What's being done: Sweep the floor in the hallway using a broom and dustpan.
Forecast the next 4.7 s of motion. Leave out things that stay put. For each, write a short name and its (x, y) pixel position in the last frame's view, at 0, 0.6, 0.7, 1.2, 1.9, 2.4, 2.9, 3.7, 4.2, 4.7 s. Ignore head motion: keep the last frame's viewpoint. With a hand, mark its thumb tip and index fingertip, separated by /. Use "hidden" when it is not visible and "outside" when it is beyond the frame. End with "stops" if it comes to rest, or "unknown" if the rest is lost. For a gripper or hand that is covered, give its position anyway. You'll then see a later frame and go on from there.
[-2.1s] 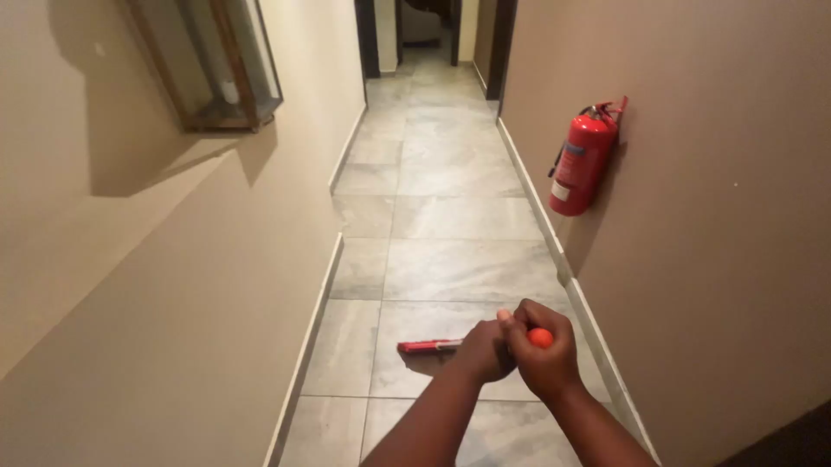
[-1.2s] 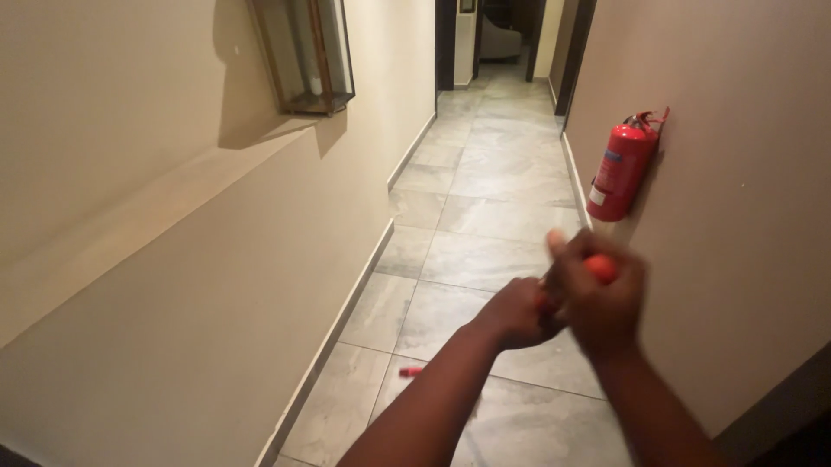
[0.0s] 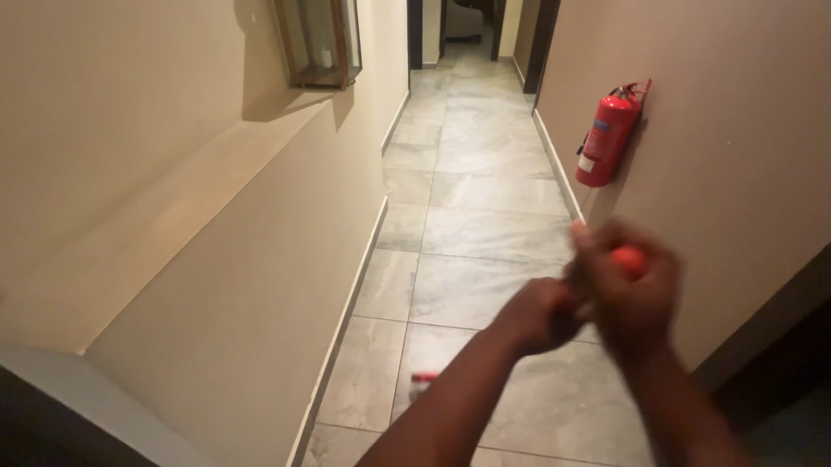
red broom with long handle: (539, 315) (557, 386) (593, 395) (577, 383) outside outside outside outside outside outside
left hand: (590, 317)/(583, 308) (606, 400)/(576, 388) (658, 416)/(616, 401) (610, 375)/(603, 362) outside outside/(630, 454) outside outside outside outside
right hand: (575, 232)/(582, 265) (578, 315)/(598, 356) (615, 298)/(641, 341) (620, 321)/(638, 364) (795, 422)/outside (701, 456)/outside outside outside outside outside

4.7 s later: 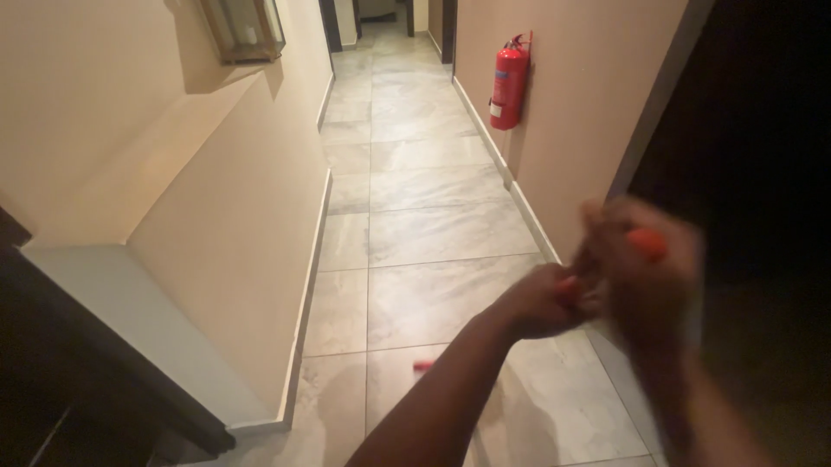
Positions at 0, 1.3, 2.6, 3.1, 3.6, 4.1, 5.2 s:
red broom with long handle: (545, 301) (567, 446) outside outside outside outside outside
left hand: (606, 312)/(593, 301) (617, 426)/(588, 422) outside/(579, 448) outside outside outside outside
right hand: (591, 212)/(591, 248) (640, 408)/(645, 449) (555, 466)/outside outside unknown

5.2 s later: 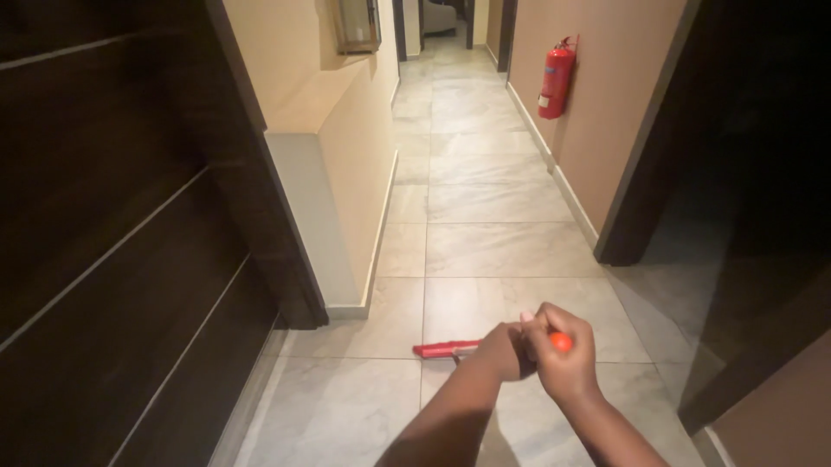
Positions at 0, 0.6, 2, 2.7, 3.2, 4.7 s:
red broom with long handle: (504, 348) (558, 354) (609, 434) outside outside outside
left hand: (550, 351)/(546, 340) (634, 379)/(612, 348) (682, 438)/(662, 427) outside outside outside
right hand: (525, 316)/(541, 345) (561, 218)/(573, 273) (681, 365)/(695, 418) outside outside outside

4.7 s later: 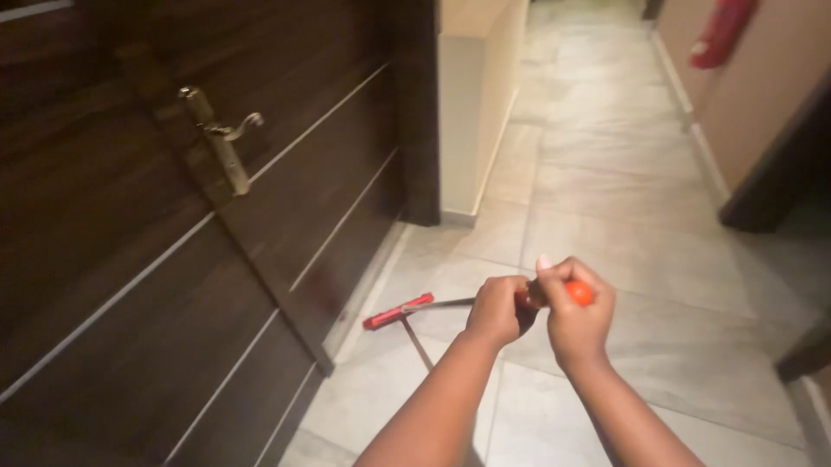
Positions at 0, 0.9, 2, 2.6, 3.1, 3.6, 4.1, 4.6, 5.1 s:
red broom with long handle: (493, 300) (729, 323) outside outside outside outside outside outside outside
left hand: (535, 299)/(533, 302) (796, 352)/(764, 334) outside outside outside outside outside outside outside
right hand: (543, 264)/(547, 292) (827, 203)/outside outside outside outside outside outside unknown

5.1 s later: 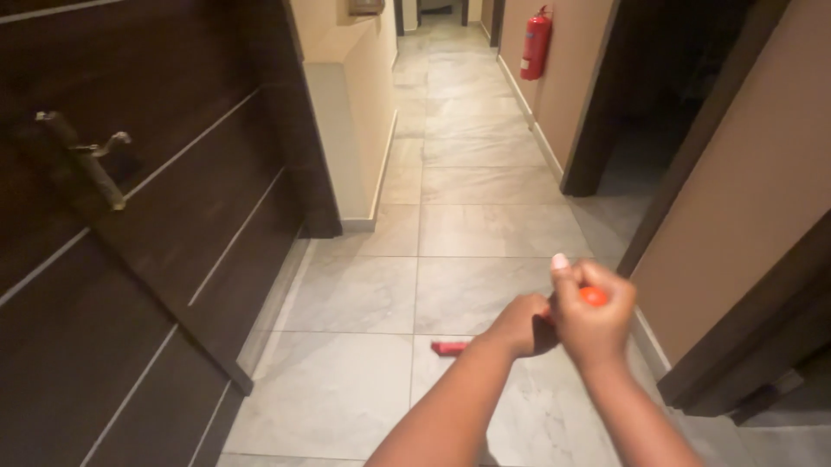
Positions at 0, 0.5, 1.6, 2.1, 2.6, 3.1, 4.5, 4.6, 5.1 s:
red broom with long handle: (530, 324) (530, 379) outside outside outside outside outside outside outside
left hand: (564, 326)/(557, 330) (607, 404)/(592, 396) outside outside outside outside outside outside outside
right hand: (558, 260)/(568, 302) (542, 233)/(557, 309) outside outside outside outside outside outside unknown

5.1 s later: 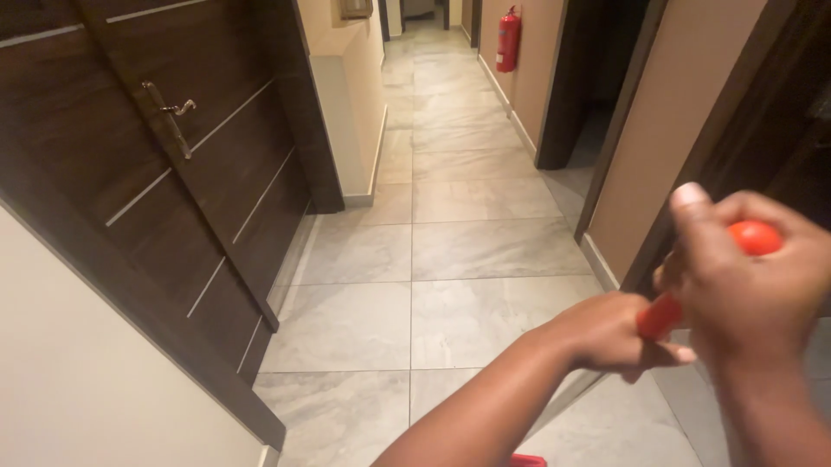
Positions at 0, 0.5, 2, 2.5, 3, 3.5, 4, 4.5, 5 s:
red broom with long handle: (630, 340) (566, 360) outside outside outside hidden outside hidden hidden
left hand: (690, 364)/(638, 369) (604, 369)/(604, 359) outside outside outside unknown
right hand: (678, 191)/(683, 242) (598, 317)/(609, 355) outside unknown

